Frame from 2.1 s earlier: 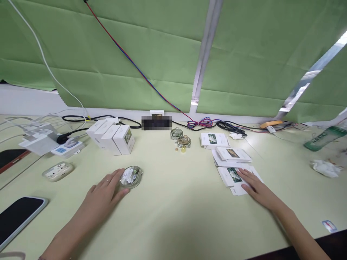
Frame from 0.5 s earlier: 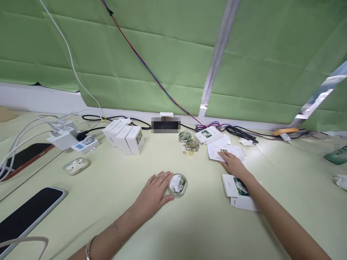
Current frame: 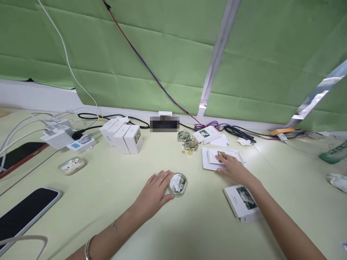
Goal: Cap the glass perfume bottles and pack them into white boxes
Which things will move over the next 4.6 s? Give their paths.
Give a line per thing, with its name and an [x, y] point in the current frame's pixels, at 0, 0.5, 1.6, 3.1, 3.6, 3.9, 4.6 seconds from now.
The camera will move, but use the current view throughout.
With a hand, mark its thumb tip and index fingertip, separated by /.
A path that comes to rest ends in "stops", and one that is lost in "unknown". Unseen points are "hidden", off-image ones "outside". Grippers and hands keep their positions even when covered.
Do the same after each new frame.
round clear perfume bottle with white flower label: [178, 184] [190, 185] [178, 182] [177, 182] [188, 178] [190, 153] [188, 160]
silver bottle cap: hidden [176, 185] [182, 174] [181, 165] [183, 167] stops
white box with light green flower picture: [133, 139] [133, 139] [133, 139] [133, 139] [133, 139] [133, 139] [130, 132]
left hand: [171, 194]/[174, 175] [176, 187]/[180, 182] [179, 185]/[181, 176] [175, 183]/[178, 172] [186, 177]/[188, 166] [189, 154]/[190, 147] [140, 139]/[141, 128]
right hand: [220, 167]/[217, 156] [201, 202]/[201, 173] [182, 182]/[182, 172] [182, 169]/[180, 167] [201, 180]/[197, 165] [225, 179]/[221, 171] [211, 198]/[206, 197]

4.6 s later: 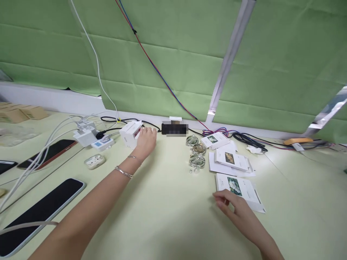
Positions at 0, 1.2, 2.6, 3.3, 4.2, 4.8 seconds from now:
white box with light green flower picture: [144, 134] [180, 231] [224, 223] [233, 217] [225, 203] [207, 225]
white cardboard box liner: hidden hidden [204, 211] [194, 205] [217, 251] [228, 231]
left hand: [153, 140]/[154, 130] [163, 213]/[172, 200] [149, 191]/[157, 182] [188, 211]/[181, 219] [211, 231]/[215, 240] [198, 238]/[204, 235]
right hand: [218, 200]/[213, 199] outside/[181, 209] [227, 239]/[228, 203] [240, 227]/[238, 201] [239, 205]/[220, 187] [226, 220]/[222, 199]

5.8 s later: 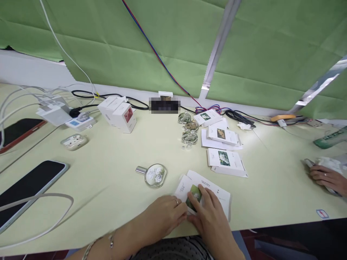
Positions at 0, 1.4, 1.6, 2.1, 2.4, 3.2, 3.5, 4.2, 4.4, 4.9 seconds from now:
white box with light green flower picture: [192, 196] [241, 177] stops
round clear perfume bottle with white flower label: [156, 176] [168, 179] [173, 180] [171, 177] [175, 177] [194, 158] [192, 161] stops
silver bottle cap: [141, 170] [175, 173] [204, 151] [190, 167] [184, 174] stops
white cardboard box liner: [216, 193] [245, 194] stops
white box with red rose picture: [125, 118] [125, 118] [125, 118] [125, 118] [125, 118] [125, 118] [125, 118] [126, 123] [149, 194] [156, 217]
left hand: [184, 213]/[183, 218] [176, 186]/[171, 177] [176, 188]/[171, 176] [178, 183]/[173, 175] [178, 186]/[173, 175] [194, 164]/[195, 155] [157, 121]/[151, 113] [133, 129]/[125, 114] [140, 190]/[138, 165] [149, 188]/[147, 201]
right hand: [196, 211]/[190, 194] [175, 174]/[174, 172] [196, 155]/[196, 153] [174, 176]/[169, 170] [209, 157]/[200, 152] [199, 165]/[200, 155] [201, 164]/[204, 155] [189, 179]/[191, 163] [153, 220]/[166, 174] [177, 233]/[162, 198]

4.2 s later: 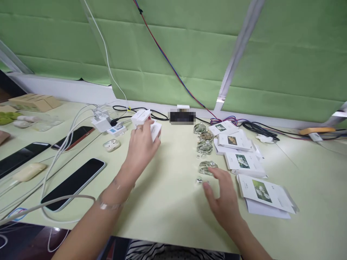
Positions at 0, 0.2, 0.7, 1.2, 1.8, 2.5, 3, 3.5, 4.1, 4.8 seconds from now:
white box with red rose picture: [154, 131] [169, 192] [173, 216] [177, 209] [196, 218] [178, 163] [155, 155] [148, 156] [148, 156] [148, 151]
white cardboard box liner: hidden hidden hidden hidden [165, 199] [160, 165] [162, 188] [168, 200] [212, 205] [170, 144]
left hand: [158, 135]/[153, 123] [162, 187]/[161, 166] [168, 187]/[166, 200] [160, 208]/[164, 210] [157, 190]/[165, 189] [169, 186]/[166, 167] [140, 154]/[140, 149] [155, 187]/[163, 184] [155, 185]/[160, 178] [150, 161]/[142, 148]
right hand: [205, 184]/[207, 168] [170, 218]/[184, 177] [192, 237]/[179, 200] [187, 229]/[185, 195] [210, 239]/[199, 204] [176, 175]/[180, 163] [167, 204]/[172, 177] [177, 217]/[175, 189] [223, 219]/[225, 193] [177, 143]/[180, 137]

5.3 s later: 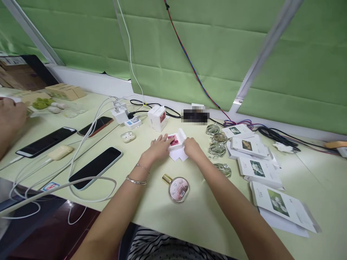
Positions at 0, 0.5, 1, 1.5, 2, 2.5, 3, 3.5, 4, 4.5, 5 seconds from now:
white box with red rose picture: [172, 141] [181, 144] [174, 141] [181, 133] [180, 128] stops
white cardboard box liner: [179, 148] [185, 151] [165, 141] [173, 132] [179, 137] [173, 136] stops
round pink perfume bottle: [179, 189] [179, 189] [179, 189] [179, 189] [175, 186] [180, 174] [181, 156] [188, 143] stops
gold bottle cap: [167, 178] [167, 178] [167, 178] [167, 178] [166, 177] [181, 161] [183, 146] [195, 138] [195, 137] [196, 136] [192, 134]
left hand: [167, 150]/[174, 138] [171, 146]/[186, 143] [172, 147]/[177, 144] [177, 139]/[185, 134] [173, 137]/[179, 128] [181, 180]/[185, 164] [177, 160]/[184, 153] [187, 146]/[190, 138] stops
right hand: [188, 145]/[186, 143] [216, 153]/[210, 151] [229, 172]/[224, 170] [230, 178]/[223, 176] [169, 196]/[170, 177] [190, 175]/[186, 164] [183, 148]/[181, 146] [193, 136]/[195, 133] [188, 138]/[187, 138] [206, 132]/[203, 130] [194, 137]/[194, 132]

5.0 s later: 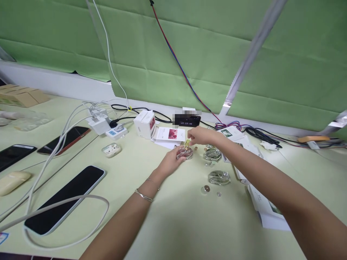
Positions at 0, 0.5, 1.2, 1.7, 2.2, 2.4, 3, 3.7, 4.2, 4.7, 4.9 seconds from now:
round pink perfume bottle: [185, 152] [187, 151] [192, 136] [195, 137] stops
white box with red rose picture: [147, 126] [147, 126] [147, 126] [149, 130] [149, 123] [148, 107] [176, 215] [182, 213] [176, 226] [180, 215] [181, 213]
left hand: [185, 158]/[185, 147] [186, 161]/[182, 145] [161, 130]/[165, 116] [153, 124]/[158, 109] [151, 130]/[142, 121] [157, 111]/[145, 107] [169, 198]/[175, 194] [172, 193]/[176, 197] [164, 198]/[164, 209] [165, 217]/[173, 216] [168, 209]/[176, 209]
right hand: [191, 146]/[189, 139] [192, 148]/[191, 145] [194, 136]/[195, 130] [216, 151]/[213, 142] [218, 160]/[214, 150] [221, 165]/[216, 154] [195, 248]/[182, 203] [199, 240]/[190, 202] [202, 247]/[188, 207] [200, 239]/[192, 203] [200, 238]/[193, 202]

